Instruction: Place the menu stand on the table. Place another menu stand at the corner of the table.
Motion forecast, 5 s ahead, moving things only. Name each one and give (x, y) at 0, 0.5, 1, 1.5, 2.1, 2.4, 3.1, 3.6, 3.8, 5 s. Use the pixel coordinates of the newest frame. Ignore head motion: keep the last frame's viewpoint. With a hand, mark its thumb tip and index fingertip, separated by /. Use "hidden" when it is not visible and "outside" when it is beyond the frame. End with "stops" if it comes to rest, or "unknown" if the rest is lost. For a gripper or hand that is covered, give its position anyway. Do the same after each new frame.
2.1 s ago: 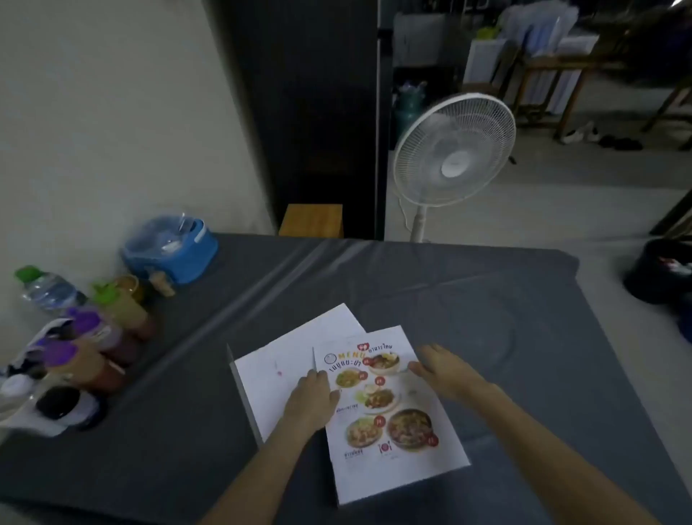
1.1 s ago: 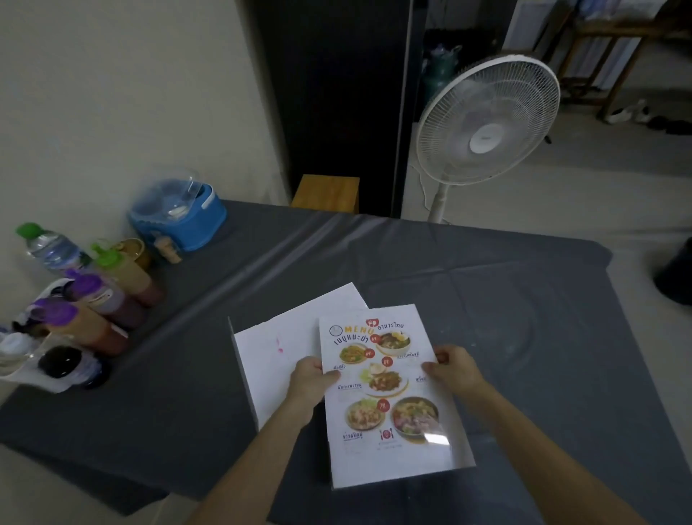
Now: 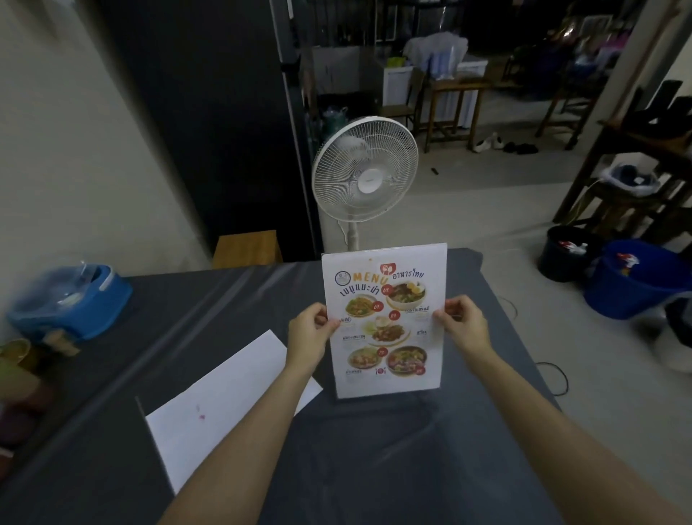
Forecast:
Chinese food menu stand: (229, 406) (229, 406) (229, 406) (229, 406) (229, 406) (229, 406) (223, 411) (230, 412) (233, 413) (212, 397)
left hand: (337, 318)/(330, 321) (336, 319)/(331, 322) (337, 325)/(335, 327) (336, 329)/(333, 329) (285, 418)/(278, 387) (248, 422)/(241, 389) (202, 391)/(200, 374) (212, 387)/(200, 378) (213, 387)/(198, 376) (252, 436)/(243, 379)
right hand: (437, 311)/(445, 311) (429, 309)/(435, 309) (431, 316)/(438, 318) (433, 318)/(439, 320) (348, 422)/(354, 392) (306, 426)/(311, 392) (258, 425)/(281, 418) (283, 408)/(283, 418) (290, 408)/(293, 415) (288, 368)/(270, 378)

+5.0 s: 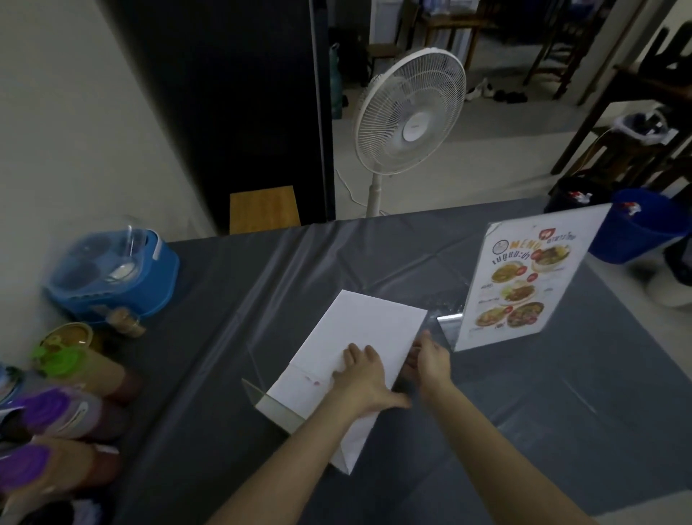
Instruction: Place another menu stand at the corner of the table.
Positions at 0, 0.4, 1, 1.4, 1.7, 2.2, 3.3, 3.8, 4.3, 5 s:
Chinese food menu stand: (346, 368) (350, 357) (378, 338) (379, 318) (381, 310) (383, 310) (332, 262) (227, 211) (195, 211) (201, 217)
left hand: (409, 403)/(365, 346) (372, 362)/(373, 339) (356, 330)/(365, 334) (332, 327)/(328, 324) (327, 314)/(325, 312) (331, 300)/(326, 293) (267, 238)/(265, 234) (161, 191)/(158, 189) (136, 193)/(134, 190) (142, 195)/(142, 194)
right hand: (422, 331)/(405, 343) (390, 340)/(376, 342) (412, 318)/(406, 322) (431, 290)/(429, 286) (435, 282)/(433, 278) (433, 274)/(432, 268) (387, 210)/(386, 214) (270, 162)/(271, 167) (232, 169)/(235, 174) (241, 175)/(239, 179)

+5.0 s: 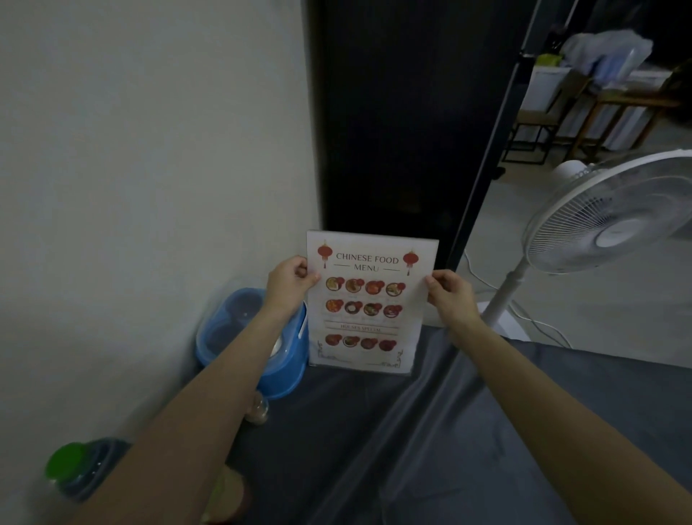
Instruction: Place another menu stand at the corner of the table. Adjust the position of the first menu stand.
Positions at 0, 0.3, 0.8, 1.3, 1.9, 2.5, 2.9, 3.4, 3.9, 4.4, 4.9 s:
left hand: (317, 274)/(316, 272) (317, 278)/(314, 275) (381, 382)/(379, 368) outside/(514, 489) outside outside outside outside outside outside outside
right hand: (429, 277)/(423, 278) (430, 278)/(424, 277) (469, 398)/(469, 375) outside outside outside outside outside outside outside outside

